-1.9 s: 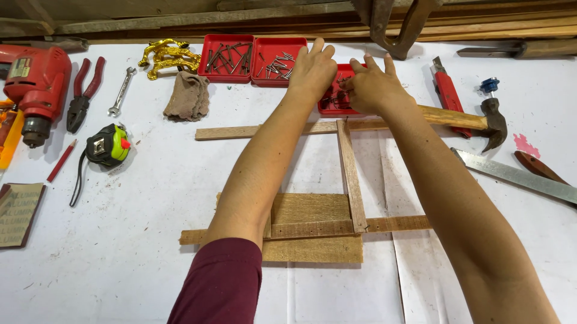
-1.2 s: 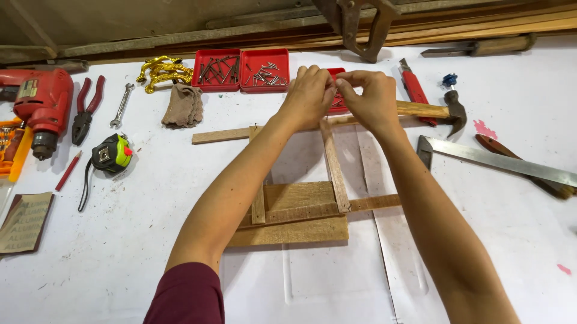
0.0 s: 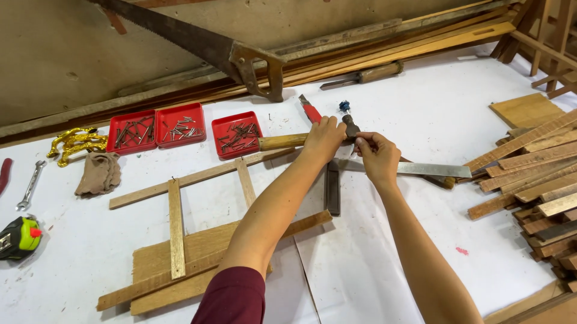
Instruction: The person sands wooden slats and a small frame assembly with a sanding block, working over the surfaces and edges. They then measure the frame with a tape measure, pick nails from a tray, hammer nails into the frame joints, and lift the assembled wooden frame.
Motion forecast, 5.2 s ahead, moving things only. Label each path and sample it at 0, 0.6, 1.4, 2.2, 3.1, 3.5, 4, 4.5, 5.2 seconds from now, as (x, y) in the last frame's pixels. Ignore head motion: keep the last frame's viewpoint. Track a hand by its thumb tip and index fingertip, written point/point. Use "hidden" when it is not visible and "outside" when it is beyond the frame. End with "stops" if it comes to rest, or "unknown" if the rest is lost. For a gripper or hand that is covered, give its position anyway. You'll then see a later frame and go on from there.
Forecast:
claw hammer with wooden handle: (312, 139) (278, 138) (154, 267) (157, 272) (142, 280) (137, 283) (134, 287) (131, 297) (133, 294)
small nail: hidden (295, 121) (184, 252) (180, 260) (170, 263) (171, 263) (167, 265) stops
left hand: (340, 137)/(339, 131) (297, 133)/(282, 125) (154, 279)/(156, 267) (155, 283)/(159, 270) (145, 282)/(144, 279) (137, 286)/(141, 274) (134, 289)/(135, 287) (132, 299)/(125, 288) (134, 293)/(126, 280)
right hand: (360, 139)/(357, 135) (303, 137)/(298, 122) (199, 256)/(187, 248) (191, 265)/(184, 254) (181, 267)/(173, 259) (181, 268)/(175, 259) (176, 268)/(173, 260) (178, 265)/(182, 253) (176, 266)/(183, 254)

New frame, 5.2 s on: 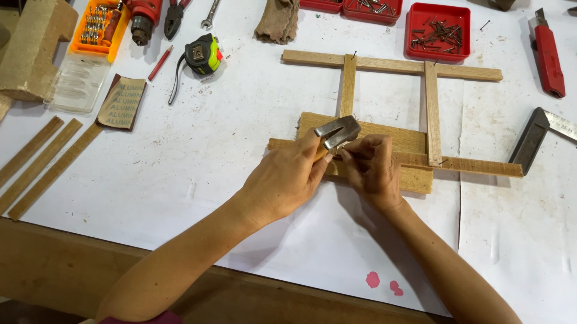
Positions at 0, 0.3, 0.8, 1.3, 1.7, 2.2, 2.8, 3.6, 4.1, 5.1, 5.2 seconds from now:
left hand: (326, 160)/(315, 143) (327, 157)/(315, 148) (324, 164)/(316, 149) (325, 166)/(314, 155) (326, 161)/(316, 144) (321, 163)/(310, 143) (322, 162)/(312, 149) (324, 163)/(312, 158) (324, 164)/(313, 155) (321, 169)/(311, 160) (318, 166)/(311, 152)
right hand: (344, 152)/(363, 143) (343, 152)/(363, 145) (345, 154)/(364, 145) (347, 155)/(366, 144) (345, 154)/(363, 143) (345, 159)/(365, 125) (344, 160)/(364, 131) (346, 158)/(367, 139) stops

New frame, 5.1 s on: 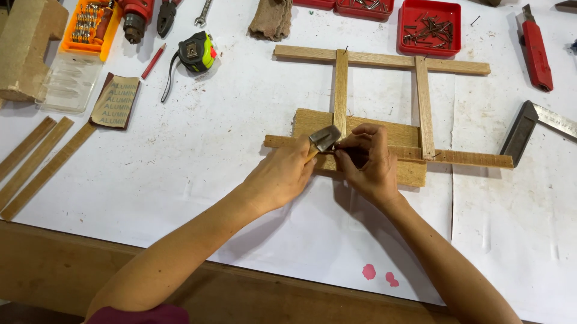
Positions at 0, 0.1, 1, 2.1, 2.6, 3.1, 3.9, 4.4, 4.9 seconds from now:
claw hammer with wooden handle: (300, 162) (296, 157) (303, 146) (328, 170) (494, 133) (568, 104) (565, 100) outside outside
left hand: (314, 161)/(304, 153) (311, 158)/(304, 145) (318, 147)/(310, 123) (375, 180)/(380, 155) (555, 155)/outside outside outside (557, 92)/outside (381, 111)/(388, 91)
right hand: (339, 150)/(357, 132) (340, 153)/(358, 134) (346, 152)/(362, 125) (404, 171)/(408, 159) outside outside outside outside (410, 128)/(412, 106)

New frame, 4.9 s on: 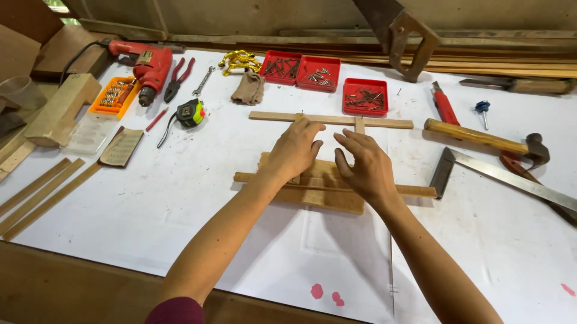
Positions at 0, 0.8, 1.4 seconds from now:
wooden slat frame: (331, 151) (324, 145) (298, 115)
left hand: (319, 143)/(322, 128) (297, 158)/(287, 147) (264, 145)/(248, 127)
right hand: (338, 152)/(336, 136) (353, 156)/(362, 138) (328, 141)/(351, 114)

